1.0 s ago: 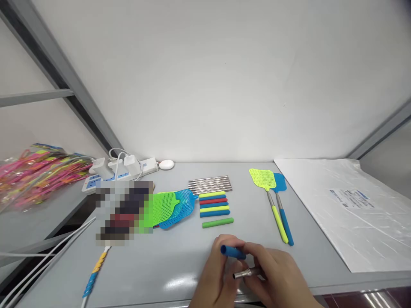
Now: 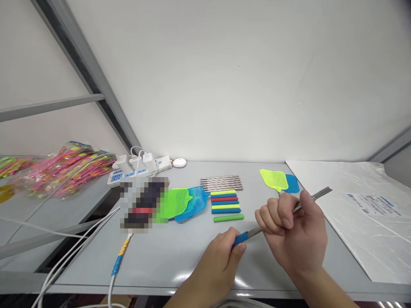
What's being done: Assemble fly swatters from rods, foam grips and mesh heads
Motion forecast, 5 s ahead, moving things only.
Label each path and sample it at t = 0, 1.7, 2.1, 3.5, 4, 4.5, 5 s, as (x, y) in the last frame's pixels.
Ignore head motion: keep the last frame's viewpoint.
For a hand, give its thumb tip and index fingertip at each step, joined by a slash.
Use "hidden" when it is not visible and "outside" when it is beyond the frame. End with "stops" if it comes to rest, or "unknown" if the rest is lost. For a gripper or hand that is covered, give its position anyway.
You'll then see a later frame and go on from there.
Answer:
blue foam grip: (235, 241) hidden (232, 246) (216, 244) (229, 247) (233, 246) (228, 250)
telescopic metal rod: (288, 211) (242, 233) (237, 235) (231, 222) (251, 234) (252, 236) (249, 244)
blue mesh swatter head: (194, 202) (194, 202) (194, 202) hidden (311, 208) (305, 213) (306, 224)
left hand: (244, 242)/(240, 255) (242, 239)/(251, 233) (244, 245)/(244, 249) (226, 237)/(223, 251) (237, 246)/(234, 256) (239, 244)/(235, 255) (232, 251)/(233, 247)
right hand: (300, 191)/(294, 229) (221, 215)/(227, 242) (214, 258)/(214, 224) unknown

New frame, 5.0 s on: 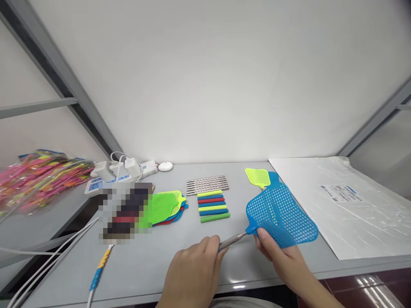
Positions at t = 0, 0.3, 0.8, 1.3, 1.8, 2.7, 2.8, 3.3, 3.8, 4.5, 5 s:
blue foam grip: (213, 250) hidden hidden hidden outside outside (151, 301) (91, 295) outside outside (149, 270)
telescopic metal rod: (232, 240) (236, 249) (245, 279) (262, 272) (283, 294) (298, 274) (310, 278) (299, 249) (317, 240) (271, 247) (333, 269)
blue mesh swatter head: (281, 216) (278, 223) (292, 250) (358, 238) outside outside outside hidden hidden hidden hidden
left hand: (217, 249)/(219, 246) (226, 261)/(228, 257) (242, 286)/(245, 285) (230, 304)/outside outside (231, 288)/(217, 296) (232, 289)/(215, 295) (188, 272)/(166, 280) (198, 245)/(173, 246) (147, 261)/(165, 292) (175, 249)/(185, 282)
right hand: (258, 230)/(259, 246) (247, 239)/(256, 264) (247, 270)/(243, 276) (291, 233)/(299, 253) (250, 298)/outside (252, 267)/(270, 301) (255, 268)/(276, 305) (315, 224)/(335, 258) (300, 211)/(309, 246) (264, 220)/(281, 254) (335, 234)/(353, 271)

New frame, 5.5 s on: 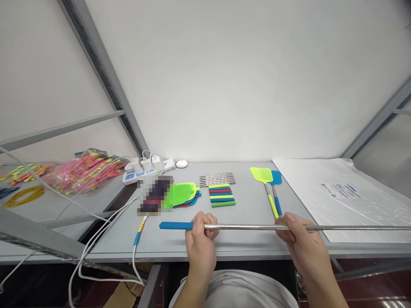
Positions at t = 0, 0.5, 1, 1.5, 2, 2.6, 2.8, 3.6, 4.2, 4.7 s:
blue foam grip: (181, 226) (179, 223) (200, 230) (195, 226) (178, 225) (186, 224) (171, 222) (162, 219) (193, 225) (225, 229)
telescopic metal rod: (308, 228) (303, 231) (307, 233) (295, 225) (282, 228) (287, 231) (261, 219) (243, 217) (244, 224) (266, 224)
blue mesh swatter head: hidden hidden hidden (393, 222) (396, 230) (397, 236) (372, 216) (346, 216) (299, 224) (328, 216)
left hand: (200, 213)/(205, 236) (173, 210)/(184, 221) (184, 215)/(191, 230) (189, 210)/(195, 225) (177, 209)/(177, 224) (189, 208)/(191, 224) (174, 207)/(175, 221) (159, 207)/(163, 220) (203, 207)/(210, 225) (205, 200)/(212, 209)
right hand: (284, 215)/(295, 239) (278, 217)/(289, 240) (258, 220)/(265, 241) (259, 214)/(261, 236) (254, 218)/(262, 238) (251, 221)/(257, 243) (276, 211)/(275, 233) (331, 209)/(311, 194) (284, 215)/(269, 198) (307, 210)/(286, 195)

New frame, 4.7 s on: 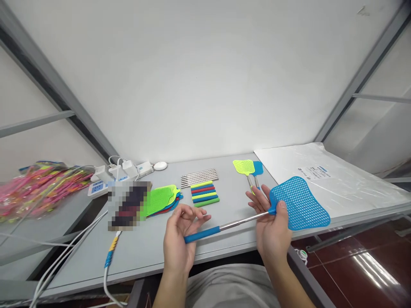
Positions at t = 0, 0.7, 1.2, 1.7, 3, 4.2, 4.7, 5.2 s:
blue foam grip: (202, 234) (228, 236) (237, 190) (237, 197) (247, 187) hidden hidden (245, 197)
telescopic metal rod: (244, 221) (248, 219) (240, 179) (235, 177) (241, 175) hidden hidden (238, 181)
blue mesh swatter head: (300, 204) (281, 192) (244, 161) (234, 165) (234, 163) (232, 168) stops
telescopic metal rod: hidden hidden hidden hidden (196, 174) (196, 174) (195, 175) (211, 152)
left hand: (180, 206)/(187, 215) (236, 230)/(237, 238) (241, 188)/(238, 197) (237, 183)/(237, 192) (254, 199)/(248, 196) (194, 218)/(195, 211) (197, 219)/(197, 212) (202, 215)/(198, 206)
right hand: (283, 199)/(263, 187) (264, 195)/(246, 188) (264, 194)/(264, 190) (256, 194)/(258, 190) (264, 195)/(258, 189) (194, 170)/(195, 174) (195, 172)/(196, 175) (210, 153)/(211, 153)

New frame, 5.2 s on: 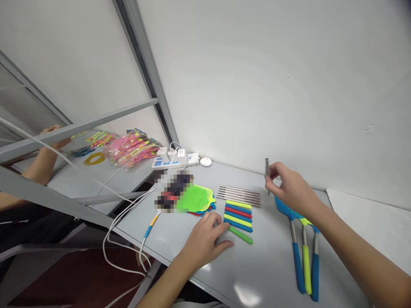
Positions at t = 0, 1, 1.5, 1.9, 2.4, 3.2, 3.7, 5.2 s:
green foam grip: (240, 234) (234, 233) (239, 237) (237, 235) (236, 236) (230, 236) hidden (246, 227)
telescopic metal rod: (267, 175) (310, 247) (282, 225) (270, 231) (260, 224) (250, 227) (246, 226) (284, 221)
left hand: (231, 243)/(230, 229) (241, 237)/(243, 235) (244, 240)/(245, 237) (241, 236)/(245, 236) (240, 236)/(249, 237) (237, 241)/(241, 236) (230, 238)/(240, 239) (229, 231)/(232, 235)
right hand: (267, 179)/(267, 178) (308, 242)/(302, 242) (266, 219)/(266, 223) (252, 222)/(246, 228) (243, 220)/(236, 229) (235, 210)/(232, 229) (233, 210)/(232, 228) (303, 201)/(290, 212)

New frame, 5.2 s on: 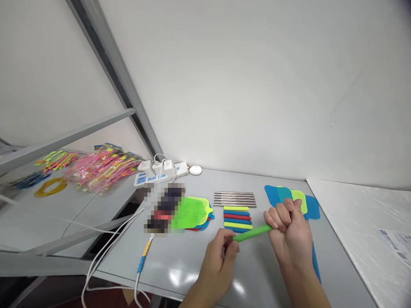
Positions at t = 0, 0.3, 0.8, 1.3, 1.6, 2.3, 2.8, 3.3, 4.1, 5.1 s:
green foam grip: (251, 234) (257, 234) (225, 237) (214, 261) (200, 263) (168, 267) (176, 262) (244, 216) hidden (259, 221)
telescopic metal rod: (285, 219) (291, 222) (249, 246) (227, 258) (200, 239) (167, 234) (175, 228) (260, 203) (269, 203) (277, 207)
green mesh swatter head: (189, 213) (189, 213) (189, 213) (189, 213) (189, 213) (195, 211) (200, 204) (295, 182) (309, 188) (303, 185)
left hand: (235, 242)/(238, 245) (238, 242)/(237, 250) (204, 219)/(208, 235) (213, 254)/(207, 275) (190, 251)/(187, 269) (166, 242)/(177, 250) (174, 237)/(185, 246) (254, 210)/(256, 219) (262, 209)/(259, 214) (271, 208)/(273, 223)
right hand: (300, 198)/(290, 211) (301, 201)/(292, 212) (247, 250)/(246, 257) (230, 260)/(235, 265) (201, 227)/(199, 223) (189, 209)/(193, 197) (195, 193)/(198, 198) (307, 182)/(297, 187) (322, 190)/(309, 192) (291, 193)/(300, 208)

